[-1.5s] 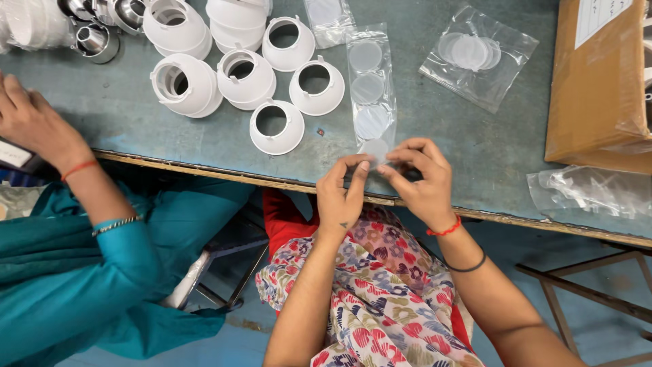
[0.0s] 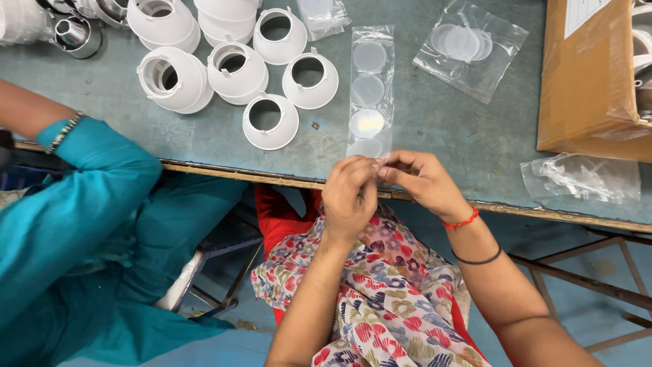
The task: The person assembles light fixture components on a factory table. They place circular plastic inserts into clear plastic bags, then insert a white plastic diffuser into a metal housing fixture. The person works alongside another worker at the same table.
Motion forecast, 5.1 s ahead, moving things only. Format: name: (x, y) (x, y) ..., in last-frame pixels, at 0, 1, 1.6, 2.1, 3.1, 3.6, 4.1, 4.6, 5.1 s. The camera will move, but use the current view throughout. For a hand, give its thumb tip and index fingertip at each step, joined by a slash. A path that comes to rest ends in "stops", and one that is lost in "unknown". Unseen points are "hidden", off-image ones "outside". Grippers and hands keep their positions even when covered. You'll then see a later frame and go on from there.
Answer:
long clear plastic sleeve with four round discs: (369, 100) (345, 92) (348, 91) (347, 95) (357, 111) (357, 116) (355, 118) (355, 114) (349, 124)
left hand: (373, 171)/(375, 166) (351, 168)/(351, 159) (356, 167)/(355, 158) (357, 170)/(356, 161) (371, 189)/(369, 179) (369, 192)/(368, 183) (369, 190)/(366, 182) (370, 188)/(364, 180) (362, 190)/(360, 184)
right hand: (387, 170)/(379, 166) (371, 174)/(361, 164) (373, 172)/(364, 161) (373, 174)/(364, 164) (383, 184)/(378, 178) (382, 187)/(376, 181) (380, 188)/(374, 181) (385, 178)/(383, 172) (380, 182)/(378, 169)

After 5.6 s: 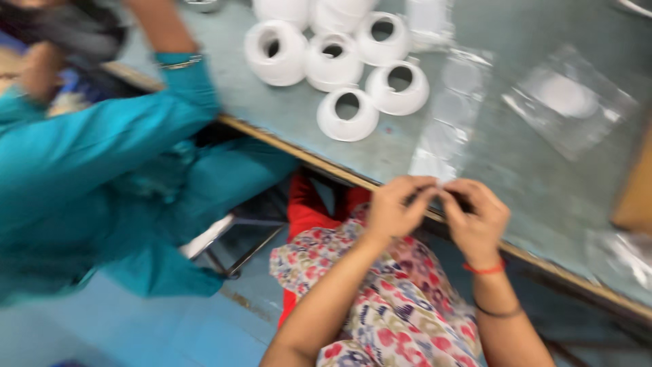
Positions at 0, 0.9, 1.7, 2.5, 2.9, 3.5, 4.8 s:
long clear plastic sleeve with four round discs: (449, 122) (435, 135) (435, 142) (423, 144) (423, 145) (423, 144) (421, 149)
left hand: (431, 190)/(431, 180) (412, 198)/(414, 190) (418, 202)/(419, 193) (402, 207)/(403, 193) (400, 205)/(401, 191) (401, 204)/(401, 191) (398, 206)/(399, 196)
right hand: (445, 190)/(450, 187) (430, 206)/(434, 201) (433, 207)/(436, 202) (412, 210)/(417, 202) (411, 210)/(415, 203) (411, 211)/(415, 204) (428, 211)/(435, 204)

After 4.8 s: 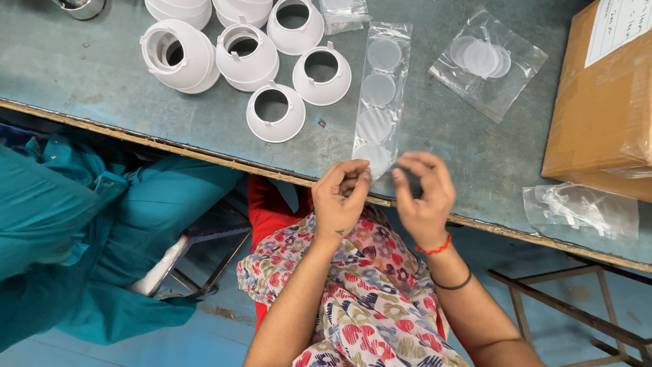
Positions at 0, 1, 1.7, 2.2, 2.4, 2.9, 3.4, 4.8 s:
left hand: (365, 173)/(365, 162) (372, 188)/(376, 182) (375, 188)/(377, 180) (380, 156)/(378, 146) (380, 160)/(380, 149) (381, 166)/(378, 159) (373, 156)/(372, 156) (382, 153)/(381, 133)
right hand: (398, 171)/(404, 162) (401, 155)/(406, 140) (401, 154)/(408, 143) (399, 155)/(407, 145) (395, 157)/(403, 150) (389, 157)/(398, 151) (390, 160)/(394, 145) (397, 145)/(390, 138)

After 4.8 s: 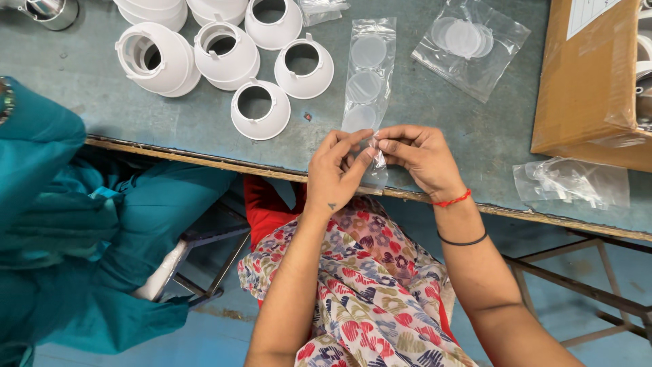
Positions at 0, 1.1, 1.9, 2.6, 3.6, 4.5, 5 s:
long clear plastic sleeve with four round discs: (365, 104) (371, 104) (373, 103) (378, 104) (377, 103) (370, 100) (370, 101)
left hand: (371, 152)/(370, 132) (375, 152)/(373, 131) (376, 152)/(375, 131) (375, 151)/(372, 146) (373, 148)/(369, 144) (369, 159)/(370, 153) (374, 161)/(371, 155)
right hand: (386, 142)/(380, 135) (392, 144)/(390, 131) (393, 147)/(390, 133) (392, 144)/(393, 134) (387, 159)/(391, 142) (384, 149)/(381, 141) (384, 149)/(382, 142)

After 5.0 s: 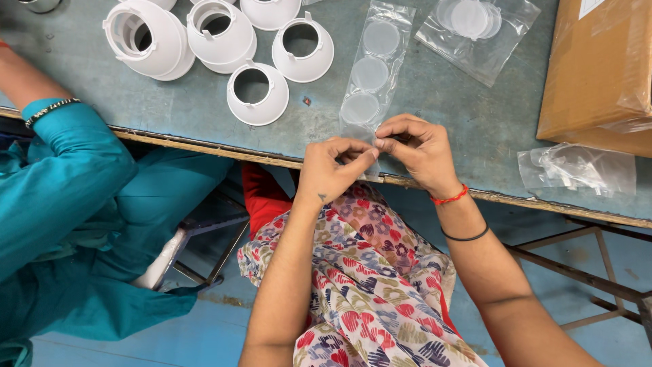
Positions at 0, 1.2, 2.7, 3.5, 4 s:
long clear plastic sleeve with four round discs: (368, 93) (369, 102) (360, 81) (389, 93) (380, 98)
left hand: (372, 155)/(369, 149) (400, 56)/(375, 22) (392, 1)/outside (403, 2)/outside (396, 1)/outside
right hand: (382, 142)/(380, 136) (387, 125)/(384, 118) (402, 25)/(405, 14) (422, 15)/(426, 4) (400, 20)/outside

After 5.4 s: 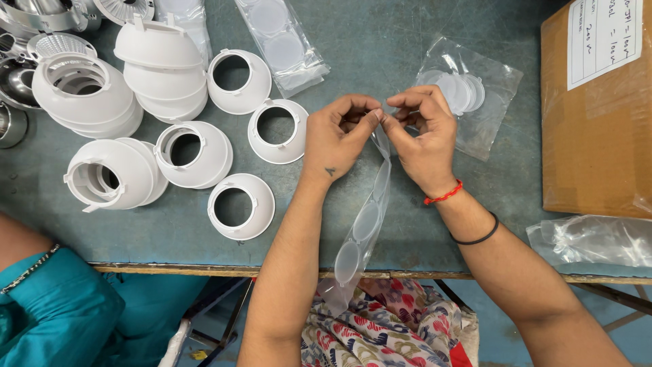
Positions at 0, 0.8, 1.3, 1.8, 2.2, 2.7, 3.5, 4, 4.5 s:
right hand: (384, 116)/(391, 103) (386, 119)/(394, 104) (387, 116)/(397, 108) (388, 116)/(398, 106) (386, 116)/(397, 107) (388, 118)/(396, 116) (390, 114)/(401, 107) (397, 108)/(397, 97) (385, 115)/(390, 105)

